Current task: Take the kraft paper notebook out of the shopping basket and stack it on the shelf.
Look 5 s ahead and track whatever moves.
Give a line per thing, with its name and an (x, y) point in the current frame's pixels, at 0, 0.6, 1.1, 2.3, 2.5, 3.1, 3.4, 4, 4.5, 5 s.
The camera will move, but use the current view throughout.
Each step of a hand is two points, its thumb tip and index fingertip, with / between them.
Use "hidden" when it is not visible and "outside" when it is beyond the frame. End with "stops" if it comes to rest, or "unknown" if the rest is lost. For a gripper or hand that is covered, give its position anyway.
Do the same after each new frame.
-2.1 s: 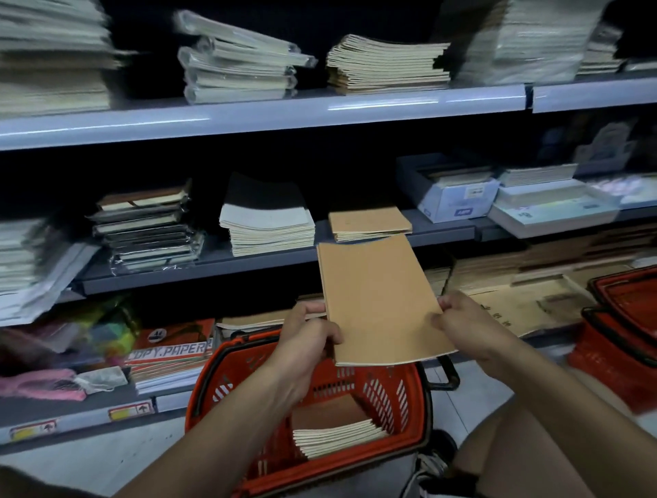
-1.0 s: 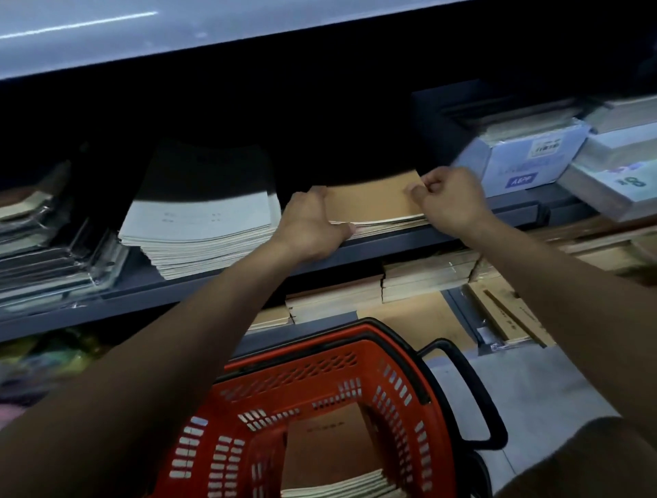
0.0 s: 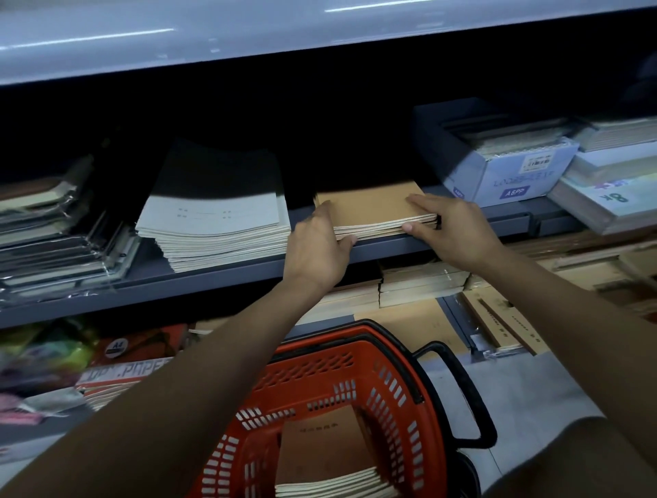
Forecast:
bunch of kraft paper notebooks: (323, 445) (323, 445) (323, 445) (319, 442) (319, 446) (323, 432) (320, 423) (349, 337) (382, 209) (377, 175)
left hand: (354, 234)/(331, 205) (314, 283)/(290, 233) (269, 368)/(259, 338) (292, 450)/(290, 442) (294, 472)/(301, 450) (285, 443)/(290, 437) (276, 440)/(269, 431) (268, 409)/(261, 388) (328, 249)/(333, 225) (339, 184)/(333, 178)
right hand: (405, 227)/(412, 197) (394, 256)/(415, 224) (333, 366)/(344, 342) (349, 457)/(359, 444) (349, 458)/(361, 444) (357, 441)/(361, 438) (381, 450)/(381, 467) (449, 388)/(426, 350) (457, 260)/(456, 202) (424, 195)/(413, 166)

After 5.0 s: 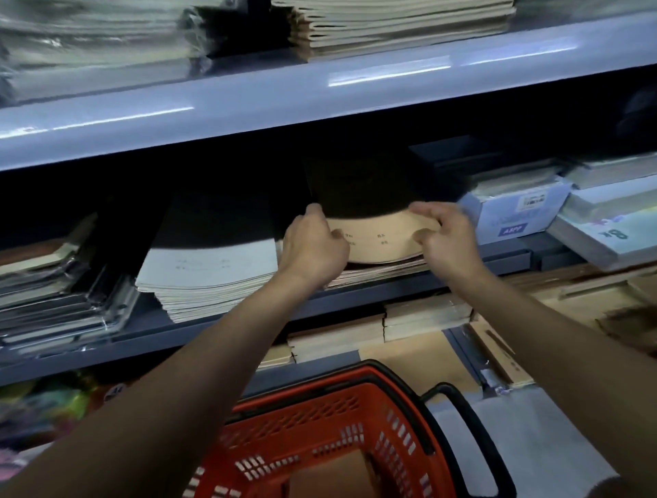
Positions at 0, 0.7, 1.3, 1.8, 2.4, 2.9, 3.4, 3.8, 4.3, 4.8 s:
bunch of kraft paper notebooks: (374, 218) (371, 235) (370, 244) stops
bunch of kraft paper notebooks: (332, 480) (332, 480) (332, 480) (332, 480) (332, 480) outside outside outside outside (315, 486)
left hand: (336, 231)/(329, 223) (368, 268)/(337, 233) (344, 296)/(319, 253) (284, 382)/(259, 328) (280, 460)/(271, 434) outside outside outside outside outside
right hand: (421, 236)/(409, 208) (385, 263)/(403, 226) (390, 280)/(415, 245) (352, 350)/(379, 302) (338, 431)/(357, 398) outside/(369, 494) outside/(373, 493) outside outside outside

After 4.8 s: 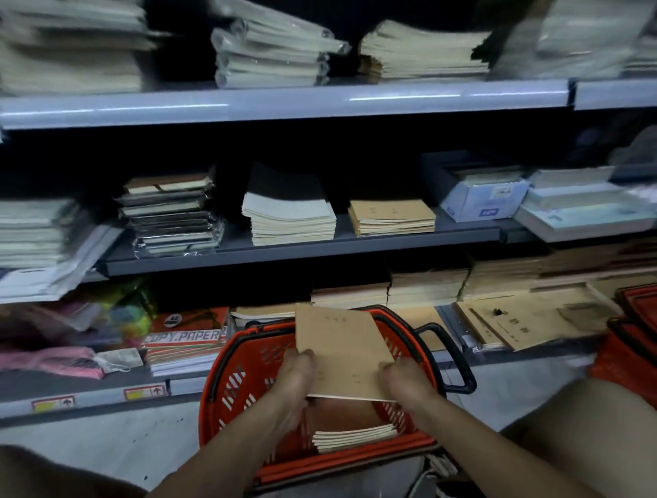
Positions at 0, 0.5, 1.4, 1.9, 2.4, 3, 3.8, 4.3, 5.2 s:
bunch of kraft paper notebooks: (344, 352) (377, 292) (394, 191) (388, 205) (390, 204) (390, 201) (391, 208) stops
left hand: (311, 355)/(314, 352) (333, 307)/(339, 297) (371, 203)/(372, 198) (373, 199)/(367, 197) (385, 216)/(368, 202) (360, 218)/(354, 204) (315, 306)/(314, 301) (304, 404)/(308, 413) (341, 401)/(349, 400)
right hand: (385, 374)/(378, 382) (433, 311)/(425, 313) (438, 203)/(429, 195) (417, 200)/(416, 200) (402, 215)/(414, 202) (412, 213)/(435, 204) (384, 318)/(393, 323) (368, 404)/(376, 409) (364, 412)/(370, 418)

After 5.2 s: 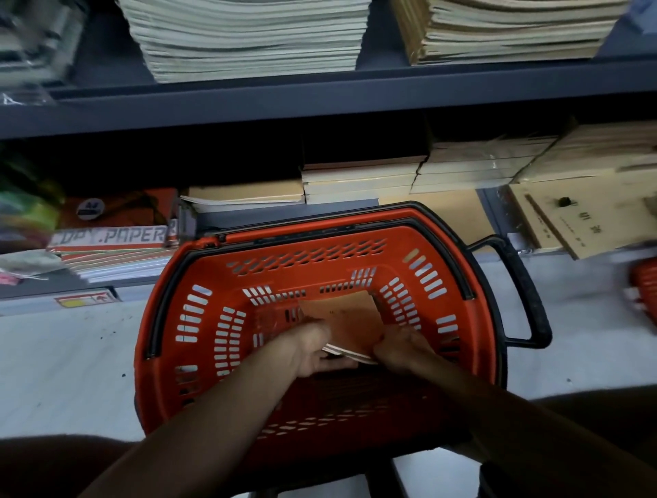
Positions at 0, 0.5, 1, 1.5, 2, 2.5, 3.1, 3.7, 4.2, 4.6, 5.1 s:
bunch of kraft paper notebooks: (344, 325) (352, 324) (365, 310) (444, 239) (551, 24) outside outside outside outside stops
left hand: (346, 337)/(357, 335) (340, 366)/(354, 352) (331, 405)/(346, 369) (382, 375)/(407, 330) (469, 186)/(527, 98) outside outside outside (449, 7)/outside (341, 191)/(303, 99) (297, 307)/(286, 279)
right hand: (374, 342)/(381, 344) (402, 336)/(394, 338) (450, 354)/(444, 338) (639, 372)/(635, 306) outside outside outside outside (605, 4)/outside (465, 162)/(512, 82) (383, 289)/(403, 257)

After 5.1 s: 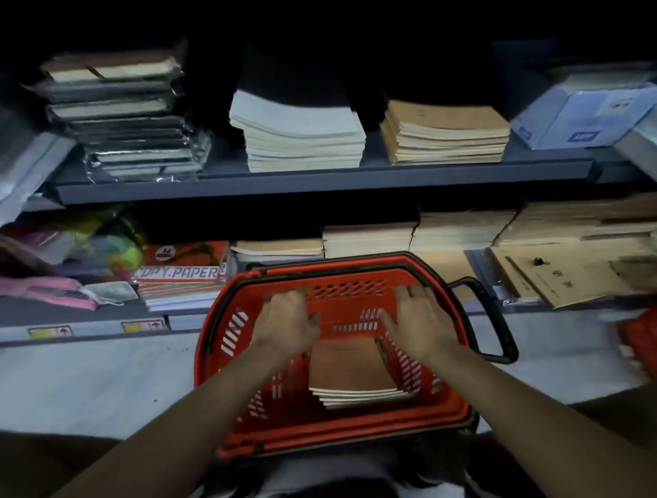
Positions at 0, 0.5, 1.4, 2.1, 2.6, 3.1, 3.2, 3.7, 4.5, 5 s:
bunch of kraft paper notebooks: (350, 366) (345, 368) (353, 349) (374, 303) (417, 223) (457, 123) (454, 111) (453, 83) (440, 105) (447, 96)
left hand: (318, 312)/(311, 295) (321, 363)/(307, 368) (323, 367)/(340, 348) (330, 324)/(337, 319) (359, 260)/(368, 242) (415, 144)/(420, 136) (412, 132)/(424, 132) (415, 82)/(413, 64) (437, 110)/(415, 90) (432, 121)/(413, 83)
right hand: (381, 306)/(397, 286) (368, 361)/(381, 363) (383, 353)/(384, 357) (432, 326)/(422, 309) (515, 266)/(500, 239) (548, 166)/(558, 118) (545, 144)/(549, 101) (519, 85)/(514, 66) (464, 122)/(485, 96) (481, 124)/(510, 97)

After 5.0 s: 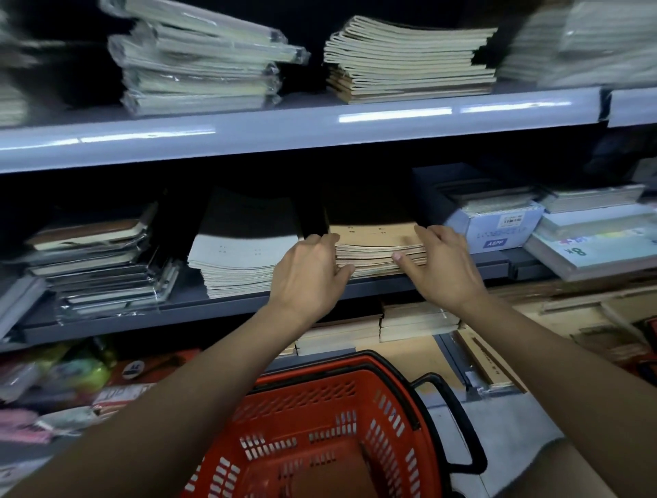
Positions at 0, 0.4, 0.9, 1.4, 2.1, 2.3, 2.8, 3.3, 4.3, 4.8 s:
bunch of kraft paper notebooks: (332, 480) (332, 480) (332, 480) (332, 480) (326, 497) (324, 489) (324, 477) (323, 453) (355, 322) (375, 226)
left hand: (352, 259)/(336, 230) (327, 288)/(307, 244) (291, 353)/(274, 318) (286, 424)/(277, 402) outside outside (294, 496)/(301, 476) (287, 464)/(290, 457) (299, 363)/(322, 342) (336, 250)/(335, 223)
right hand: (398, 252)/(420, 227) (386, 281)/(400, 244) (346, 354)/(354, 324) (348, 423)/(355, 401) (357, 495)/(365, 495) (357, 494)/(362, 493) (353, 476)/(357, 478) (361, 438)/(358, 460) (423, 352)/(413, 308) (433, 254)/(432, 225)

